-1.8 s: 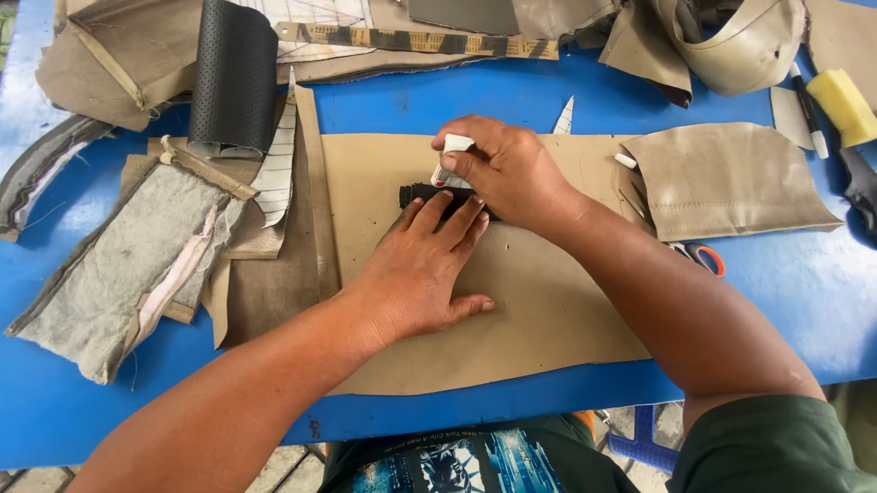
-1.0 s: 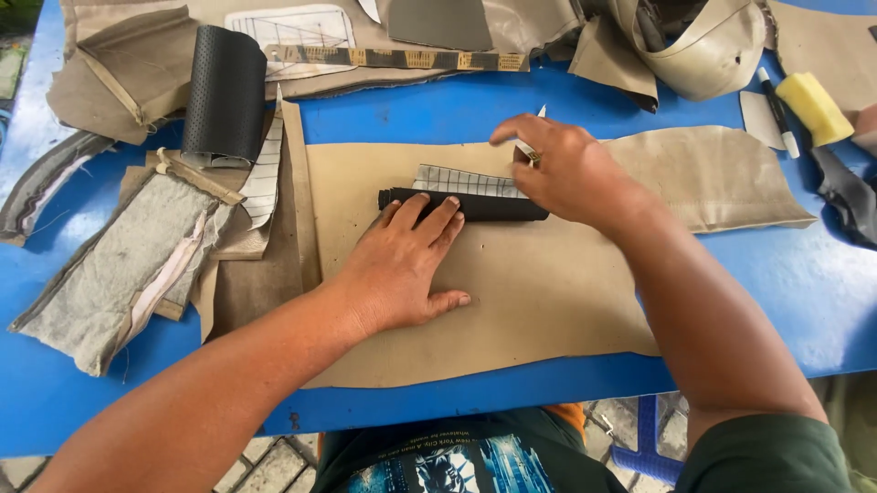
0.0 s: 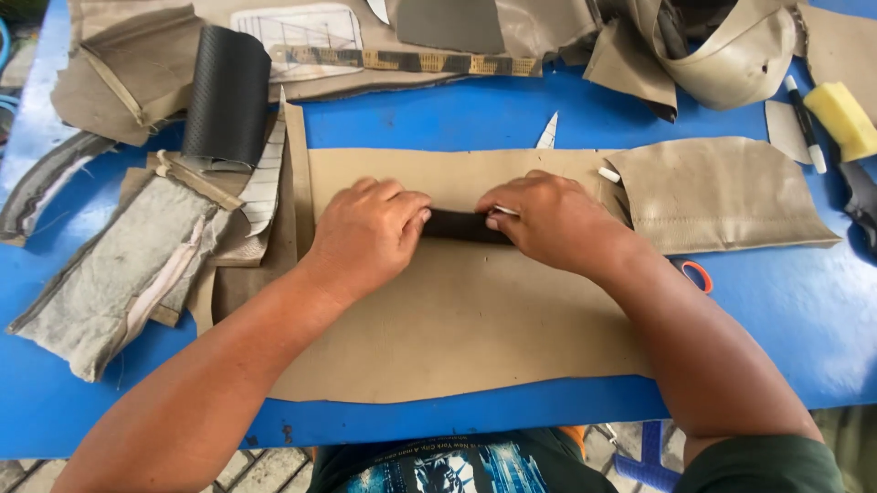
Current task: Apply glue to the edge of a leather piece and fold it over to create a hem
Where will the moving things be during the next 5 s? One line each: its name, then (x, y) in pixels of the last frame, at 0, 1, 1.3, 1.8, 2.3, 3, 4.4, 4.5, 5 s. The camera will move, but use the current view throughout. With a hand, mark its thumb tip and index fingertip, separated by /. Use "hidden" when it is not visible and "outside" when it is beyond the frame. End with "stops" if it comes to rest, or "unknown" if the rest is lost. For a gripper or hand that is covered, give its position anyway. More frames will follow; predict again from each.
black leather piece with white grid backing: (459, 226) (476, 262) (496, 268) (446, 246) (454, 182) (460, 177) (461, 180) (461, 179) (461, 186)
small white glue tube: (504, 211) (526, 215) (515, 218) (533, 172) (544, 159) (514, 220) (462, 265) (476, 263) (522, 261)
left hand: (422, 214)/(421, 207) (444, 255)/(448, 208) (460, 270)/(487, 237) (464, 358)/(442, 331) (425, 291)/(442, 301) (416, 292)/(418, 280) (361, 284)/(379, 266) stops
right hand: (489, 217)/(483, 213) (493, 235)/(498, 209) (496, 223)/(502, 224) (510, 170)/(517, 176) (510, 162)/(523, 137) (479, 232)/(466, 223) (457, 277)/(440, 267) (472, 277)/(455, 269) (514, 267)/(492, 263)

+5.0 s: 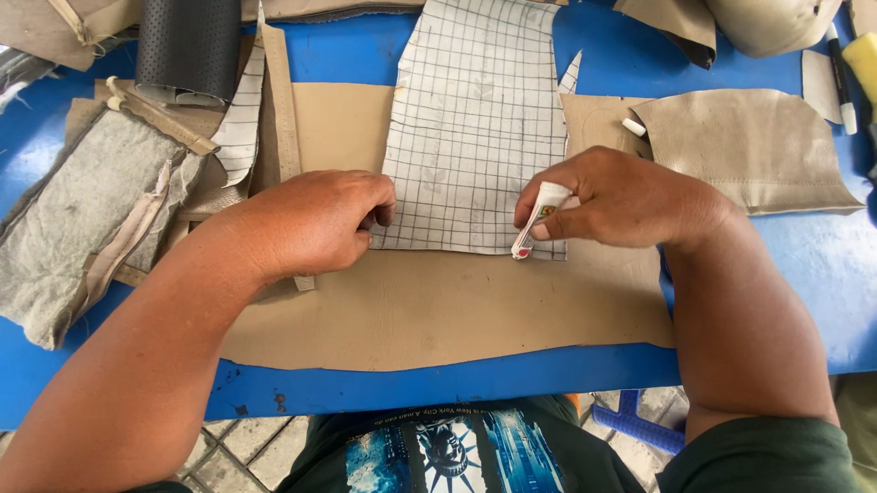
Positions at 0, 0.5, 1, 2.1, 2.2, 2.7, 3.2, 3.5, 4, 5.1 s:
black leather piece with white grid backing: (474, 130) (473, 128) (472, 117) (472, 107) (472, 109) (485, 114) (488, 99) (481, 116) (487, 117) (472, 116)
small white glue tube: (540, 218) (578, 196) (531, 190) (526, 202) (524, 209) (520, 178) (422, 174) (525, 188) (561, 221) (541, 230)
left hand: (361, 237)/(378, 223) (366, 241)/(384, 226) (402, 202)/(399, 198) (440, 266)/(445, 208) (447, 277)/(445, 214) (478, 321)/(455, 213) (478, 319)/(446, 209) (479, 321)/(458, 215) (479, 317)/(475, 217) (420, 206)/(405, 212)
right hand: (531, 225)/(505, 220) (564, 197)/(553, 192) (524, 216)/(514, 203) (526, 227)/(526, 210) (526, 226)/(527, 221) (497, 199)/(511, 201) (396, 192)/(392, 180) (495, 212)/(495, 207) (536, 232)/(524, 226) (528, 212)/(529, 211)

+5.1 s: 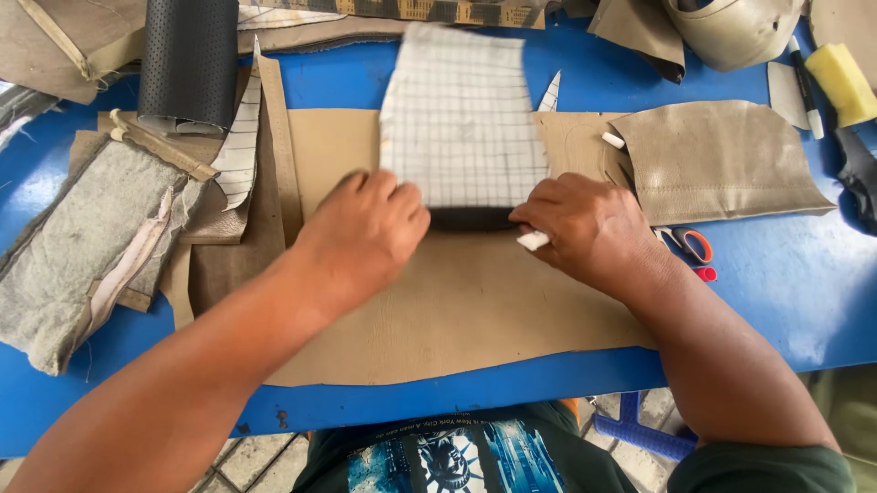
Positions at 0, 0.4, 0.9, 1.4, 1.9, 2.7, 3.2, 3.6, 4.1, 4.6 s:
black leather piece with white grid backing: (462, 134) (447, 162) (442, 163) (436, 162) (431, 147) (441, 161) (443, 146) (439, 146) (410, 138) (426, 118)
small white glue tube: (533, 240) (532, 271) (534, 251) (499, 199) (418, 207) (527, 243) (525, 216) (524, 216) (440, 154) (399, 172)
left hand: (416, 222)/(401, 228) (391, 260)/(384, 271) (459, 292)/(454, 272) (478, 349)/(460, 254) (480, 350)/(458, 267) (443, 288)/(433, 250) (389, 223)/(384, 206) (465, 297)/(454, 229) (468, 304)/(446, 230) (463, 310)/(441, 233)
right hand: (520, 223)/(520, 222) (512, 255)/(519, 254) (507, 258)/(503, 246) (464, 216)/(458, 203) (398, 228)/(395, 221) (502, 258)/(504, 241) (509, 211)/(507, 204) (507, 213)/(503, 204) (410, 168)/(399, 151) (379, 200)/(381, 191)

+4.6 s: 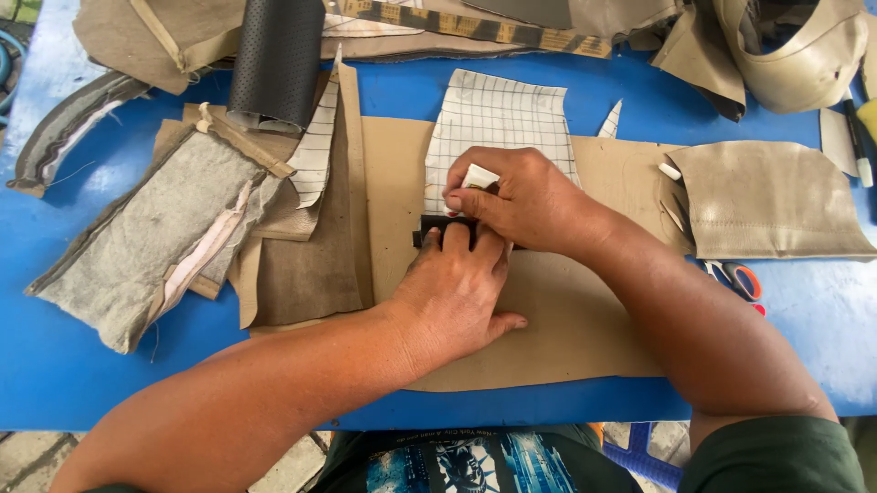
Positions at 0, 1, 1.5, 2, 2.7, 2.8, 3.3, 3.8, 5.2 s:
black leather piece with white grid backing: (496, 134) (508, 154) (506, 148) (501, 189) (505, 151) (503, 152) (502, 189) (504, 187) (477, 206)
small white glue tube: (474, 183) (593, 217) (577, 217) (575, 261) (451, 191) (446, 194) (609, 205) (585, 243) (526, 172)
left hand: (513, 324)/(498, 246) (472, 238)/(467, 217) (464, 219)/(454, 211) (516, 334)/(505, 252) (522, 348)/(503, 256) (522, 348)/(503, 256) (524, 323)/(522, 239) (489, 268)/(491, 237) (524, 361)/(506, 246)
right hand: (452, 209)/(454, 200) (565, 226)/(564, 215) (575, 220)/(565, 202) (578, 256)/(569, 251) (424, 203)/(425, 194) (418, 206)/(422, 200) (581, 215)/(583, 214) (561, 254)/(563, 240) (494, 189)/(490, 181)

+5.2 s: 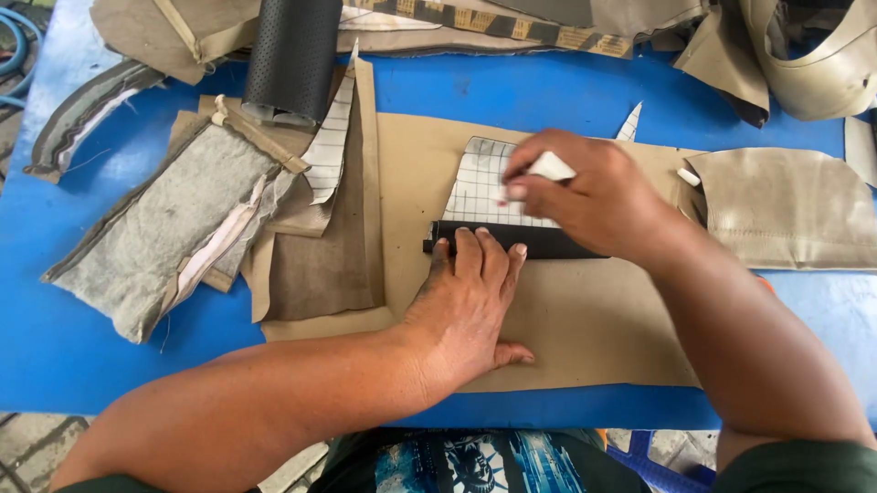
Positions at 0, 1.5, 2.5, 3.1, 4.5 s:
black leather piece with white grid backing: (491, 203) (537, 185) (481, 221) (519, 222) (489, 198)
small white glue tube: (544, 170) (600, 213) (523, 181) (597, 186) (495, 155)
left hand: (533, 361)/(519, 244) (498, 208)/(490, 203) (534, 356)/(516, 245) (519, 313)/(510, 242) (517, 277)/(511, 217)
right hand: (511, 186)/(507, 178) (576, 208)/(579, 196) (491, 186)/(488, 170) (567, 188)/(566, 177) (476, 155)/(471, 145)

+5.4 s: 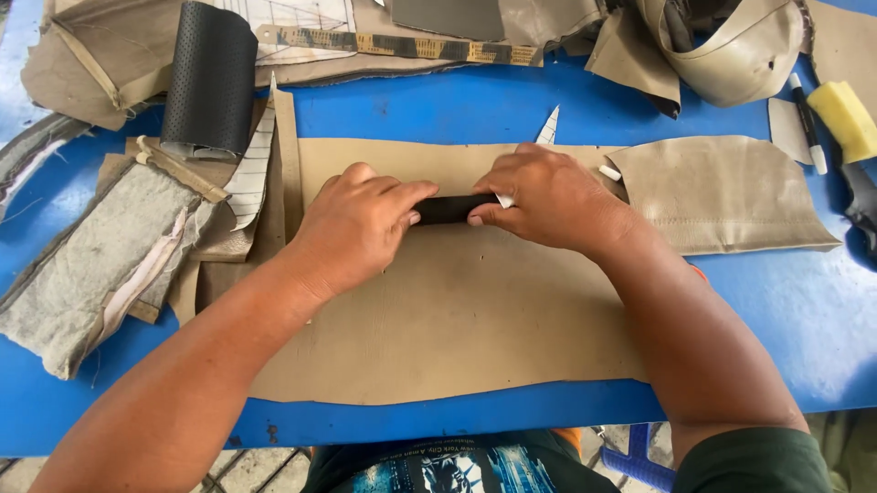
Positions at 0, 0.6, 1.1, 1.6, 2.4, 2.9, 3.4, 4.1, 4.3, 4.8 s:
black leather piece with white grid backing: (449, 210) (460, 219) (459, 216) (446, 209) (448, 196) (476, 206) (436, 180) (434, 188) (432, 188) (424, 186)
small white glue tube: (504, 200) (496, 200) (490, 207) (522, 197) (520, 181) (563, 136) (510, 212) (497, 245) (462, 244) (405, 292)
left hand: (414, 214)/(425, 192) (453, 272)/(452, 206) (456, 304)/(449, 205) (402, 231)/(412, 172) (400, 229)/(400, 162) (436, 275)/(456, 221) (416, 280)/(412, 246) (406, 333)/(406, 308) (388, 329)/(399, 292) (344, 327)/(368, 292)
right hand: (468, 221)/(483, 200) (469, 226)/(477, 203) (464, 230)/(475, 205) (494, 211)/(485, 189) (493, 185)/(496, 184) (530, 134)/(521, 143) (480, 222)/(480, 214) (467, 267)/(444, 246) (434, 259)/(418, 238) (383, 328)/(369, 301)

